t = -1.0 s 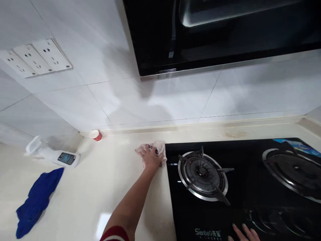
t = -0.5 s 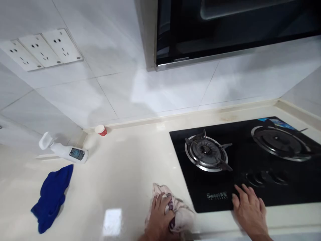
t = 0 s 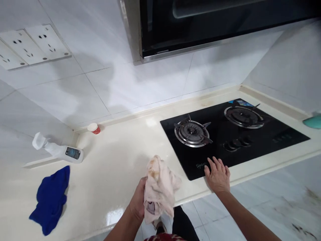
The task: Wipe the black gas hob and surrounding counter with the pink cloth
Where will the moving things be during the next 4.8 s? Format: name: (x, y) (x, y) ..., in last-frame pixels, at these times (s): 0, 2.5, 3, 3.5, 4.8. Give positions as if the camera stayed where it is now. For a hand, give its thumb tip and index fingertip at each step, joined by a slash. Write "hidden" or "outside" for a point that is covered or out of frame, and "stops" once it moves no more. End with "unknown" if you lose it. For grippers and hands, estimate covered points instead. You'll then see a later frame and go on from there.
pink cloth: hidden (123, 144) (125, 161) (154, 188) (122, 209)

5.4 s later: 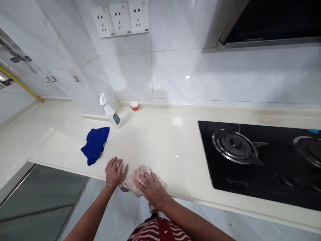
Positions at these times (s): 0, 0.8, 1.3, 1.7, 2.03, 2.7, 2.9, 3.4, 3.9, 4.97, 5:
pink cloth: (141, 181) (279, 207) outside (240, 187) (262, 181) (224, 183) (228, 185) (228, 185) (228, 185) (259, 184) (255, 185)
left hand: (121, 165)/(121, 161) (158, 162)/(152, 157) stops
right hand: (142, 191)/(135, 183) (303, 228)/(293, 210) outside (246, 195)/(246, 187) (269, 177)/(266, 171) (249, 176)/(243, 167) (289, 176)/(291, 167) (282, 171)/(292, 173) (271, 176)/(268, 171) (252, 174)/(252, 165) (248, 175)/(248, 167)

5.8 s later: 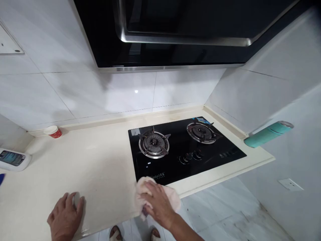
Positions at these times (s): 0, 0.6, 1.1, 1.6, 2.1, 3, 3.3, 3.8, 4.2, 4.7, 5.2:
pink cloth: (154, 197) (149, 197) (141, 193) (153, 181) (113, 205) (203, 185) (165, 199) (135, 201) (130, 185) (131, 178) (128, 147)
right hand: (147, 206)/(141, 197) (135, 209)/(136, 195) (150, 176)/(147, 168) (135, 187)/(138, 172) (97, 237)/(92, 221) (195, 176)/(201, 173) (157, 197)/(156, 189) (121, 215)/(121, 201) (151, 178)/(148, 172) (173, 177)/(170, 174) (172, 177)/(169, 173)

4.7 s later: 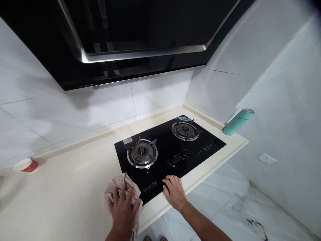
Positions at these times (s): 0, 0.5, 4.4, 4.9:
pink cloth: (123, 197) (116, 163) hidden (51, 221)
left hand: (133, 200)/(132, 188) (125, 163)/(121, 157) unknown

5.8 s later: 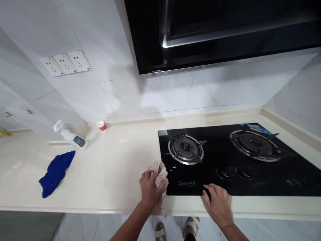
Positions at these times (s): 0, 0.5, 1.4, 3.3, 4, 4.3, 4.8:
pink cloth: (157, 182) (196, 184) (169, 174) (202, 175) (253, 186) (312, 179) (273, 176)
left hand: (164, 184)/(162, 178) (208, 193)/(204, 181) (174, 192)/(172, 180) (154, 180)/(151, 173) (175, 176)/(169, 168) (179, 174)/(169, 166) (179, 176)/(170, 169)
right hand: (205, 192)/(204, 187) (209, 191)/(211, 184) (207, 191)/(207, 188) (207, 192)/(202, 175) (264, 202)/(254, 184) (311, 186)/(307, 174) (273, 181)/(263, 170)

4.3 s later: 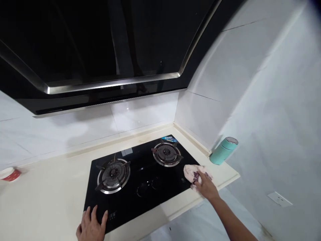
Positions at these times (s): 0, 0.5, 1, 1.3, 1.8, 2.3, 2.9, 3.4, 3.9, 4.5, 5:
pink cloth: (196, 175) (179, 181) (158, 167) (148, 161) (131, 158) (144, 174) (151, 167) (153, 174) (155, 172) (176, 194) hidden
left hand: (102, 213)/(95, 206) (103, 216)/(96, 209) (104, 218)/(97, 211) (105, 219)/(98, 212) (105, 219)/(98, 212) (106, 218)/(99, 211) stops
right hand: (195, 181)/(195, 172) (179, 185)/(174, 178) unknown

